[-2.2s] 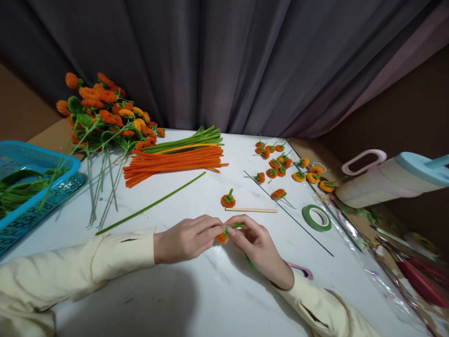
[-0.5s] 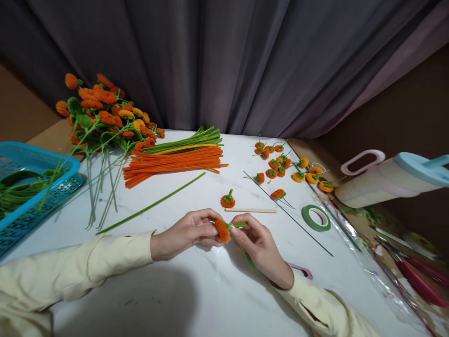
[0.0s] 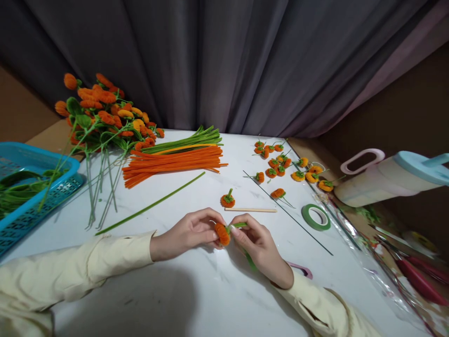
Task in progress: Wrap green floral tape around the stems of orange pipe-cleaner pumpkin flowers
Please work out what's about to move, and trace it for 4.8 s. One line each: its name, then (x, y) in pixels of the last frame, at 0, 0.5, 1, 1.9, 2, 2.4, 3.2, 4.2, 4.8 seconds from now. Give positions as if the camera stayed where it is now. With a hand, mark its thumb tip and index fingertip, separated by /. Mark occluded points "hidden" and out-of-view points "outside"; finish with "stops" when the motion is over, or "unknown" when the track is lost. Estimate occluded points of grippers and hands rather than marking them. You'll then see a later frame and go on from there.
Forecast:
orange pipe-cleaner pumpkin flower: (224, 233) (222, 234) (222, 234) (220, 233) (220, 234) (221, 235) (215, 227) stops
left hand: (223, 235)/(223, 226) (220, 236)/(225, 232) (212, 231)/(226, 234) (214, 234)/(225, 231) (213, 233)/(226, 231) (212, 234)/(228, 234) (218, 230)/(223, 234) stops
right hand: (231, 226)/(231, 231) (229, 227)/(231, 232) (231, 229)/(236, 238) (226, 228)/(229, 239) (227, 229)/(230, 240) (227, 229)/(231, 240) (225, 231)/(226, 241) stops

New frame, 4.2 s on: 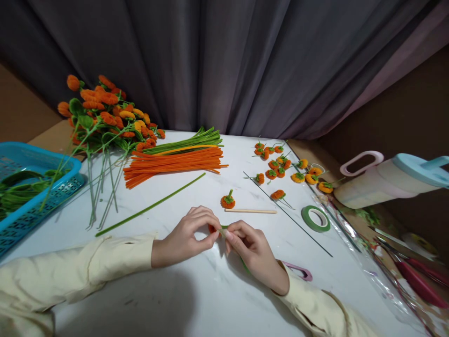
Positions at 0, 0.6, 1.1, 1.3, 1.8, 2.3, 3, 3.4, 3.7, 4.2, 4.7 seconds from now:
orange pipe-cleaner pumpkin flower: (215, 228) (215, 228) (217, 228) (216, 227) (218, 230) (222, 237) stops
left hand: (218, 230)/(221, 234) (218, 231)/(223, 232) (214, 223)/(220, 225) (214, 237)/(227, 218) (213, 229)/(225, 229) (212, 235)/(228, 240) (223, 242)/(221, 228) (209, 232)/(230, 238) (207, 234)/(229, 240) stops
right hand: (225, 232)/(226, 241) (227, 229)/(227, 239) (229, 228)/(229, 239) (233, 223)/(235, 232) (231, 222)/(231, 231) (229, 227)/(230, 234) (232, 227)/(232, 234) (233, 225)/(232, 234) (229, 230)/(229, 236) (227, 231)/(229, 241) (226, 233)/(230, 243)

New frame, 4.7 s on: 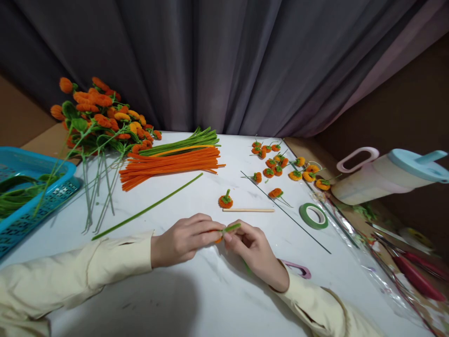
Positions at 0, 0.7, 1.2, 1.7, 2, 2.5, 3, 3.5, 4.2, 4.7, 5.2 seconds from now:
orange pipe-cleaner pumpkin flower: (220, 236) (220, 238) (221, 239) (220, 240) (219, 238) (218, 233) (219, 234) (219, 239) (217, 241) (221, 238) (218, 248)
strip of green floral tape: (246, 265) (247, 263) (245, 262) (244, 262) (244, 261) (244, 260) (245, 262) (245, 266) (239, 252) (257, 268) (252, 254)
left hand: (205, 236)/(228, 238) (209, 239)/(228, 234) (209, 242)/(227, 242) (211, 239)/(230, 235) (211, 236)/(227, 235) (222, 231)/(222, 231) (221, 233)/(223, 230) (222, 237)/(223, 234) (221, 239)/(221, 240) (220, 250)/(229, 238) (225, 249)/(222, 245)
right hand: (223, 233)/(227, 243) (224, 232)/(228, 241) (225, 228)/(230, 243) (225, 228)/(231, 246) (226, 227)/(231, 245) (225, 227)/(230, 241) (227, 228)/(228, 234) (228, 236)/(228, 236) (236, 249)/(223, 251) (229, 239)/(232, 242) (231, 249)/(228, 252)

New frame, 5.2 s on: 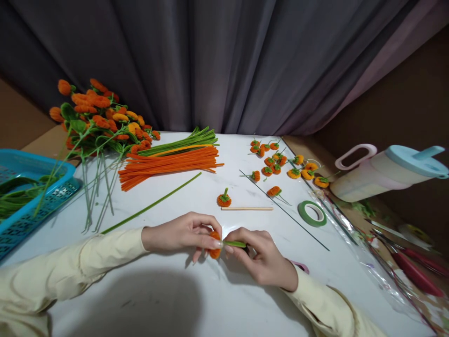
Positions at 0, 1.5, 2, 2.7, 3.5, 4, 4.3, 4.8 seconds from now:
orange pipe-cleaner pumpkin flower: (215, 245) (209, 245) (204, 251) (210, 236) (209, 229) (218, 225) (218, 228) (218, 234)
strip of green floral tape: (249, 251) (244, 273) (247, 271) (250, 268) (260, 253) (254, 255) (251, 264) (253, 259)
left hand: (222, 246)/(219, 242) (208, 258)/(214, 259) (214, 245)/(211, 252) (217, 250)/(216, 241) (219, 238)/(224, 227) (215, 237)/(216, 238) (217, 243)/(215, 246) (220, 242)/(230, 240)
right hand: (228, 246)/(225, 250) (222, 257)/(218, 260) (229, 261)/(215, 255) (222, 247)/(220, 249) (227, 239)/(223, 238) (223, 240)/(220, 244) (221, 250)/(221, 252) (226, 244)/(221, 247)

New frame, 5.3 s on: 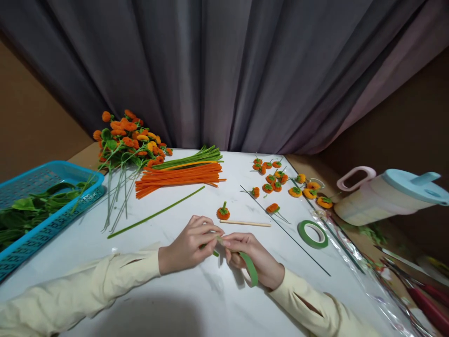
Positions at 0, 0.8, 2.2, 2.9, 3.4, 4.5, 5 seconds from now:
orange pipe-cleaner pumpkin flower: (212, 250) (203, 240) (203, 243) (210, 233) (210, 234) (214, 248) (212, 243)
left hand: (216, 238)/(225, 242) (219, 237)/(226, 225) (221, 237)/(226, 246) (214, 242)/(215, 235) (214, 240)/(215, 233) (213, 255)/(220, 259) (213, 247)/(219, 242)
right hand: (223, 241)/(219, 247) (226, 233)/(224, 243) (225, 233)/(217, 232) (227, 234)/(223, 234) (224, 235)/(228, 231) (220, 240)/(224, 246) (223, 235)/(224, 239)

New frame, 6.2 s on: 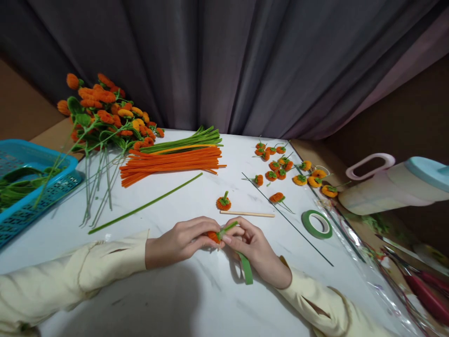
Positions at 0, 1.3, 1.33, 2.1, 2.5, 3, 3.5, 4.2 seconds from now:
right hand: (223, 235)/(226, 233) (224, 232)/(227, 236) (224, 233)/(227, 236) (223, 238)/(225, 236) (223, 239)/(224, 239) (223, 242)/(223, 243) stops

